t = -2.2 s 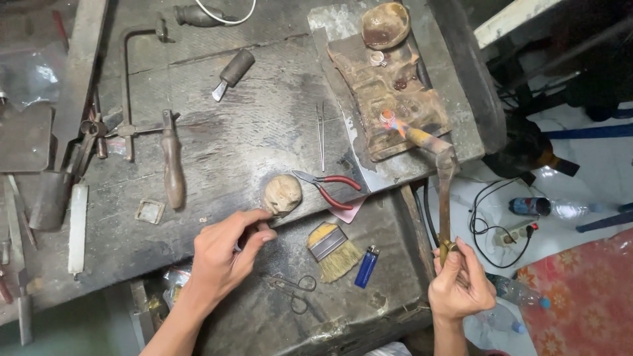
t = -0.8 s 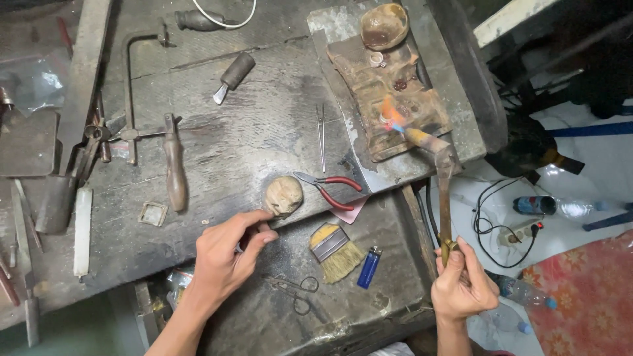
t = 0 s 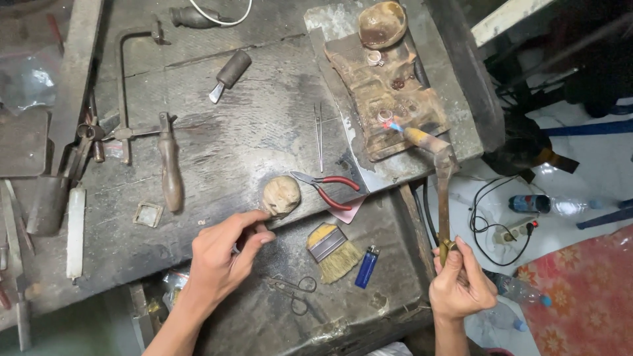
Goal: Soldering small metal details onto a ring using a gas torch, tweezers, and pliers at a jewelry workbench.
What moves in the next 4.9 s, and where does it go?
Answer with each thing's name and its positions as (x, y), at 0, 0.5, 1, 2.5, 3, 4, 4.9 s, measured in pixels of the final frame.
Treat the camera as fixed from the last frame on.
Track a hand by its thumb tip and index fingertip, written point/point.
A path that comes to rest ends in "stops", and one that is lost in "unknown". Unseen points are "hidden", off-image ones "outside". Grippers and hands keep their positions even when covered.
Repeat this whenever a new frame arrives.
brass gas torch: (443, 190) (445, 189) (444, 191) (445, 190) (443, 190) (438, 188) (503, 63)
right hand: (455, 248)/(461, 240) (455, 248)/(461, 239) (456, 249)/(461, 239) (457, 248)/(462, 240) (454, 248)/(460, 239) (451, 245)/(456, 237) (528, 119)/(535, 131)

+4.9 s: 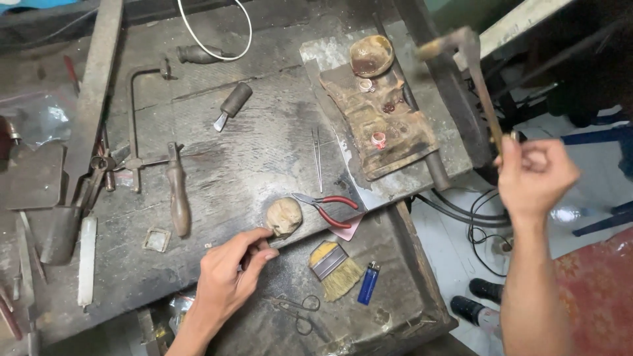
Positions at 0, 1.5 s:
brass gas torch: (482, 87) (416, 21)
thin metal tweezers: (318, 158) (397, 122)
right hand: (510, 135)/(518, 146) (411, 133)/(412, 124)

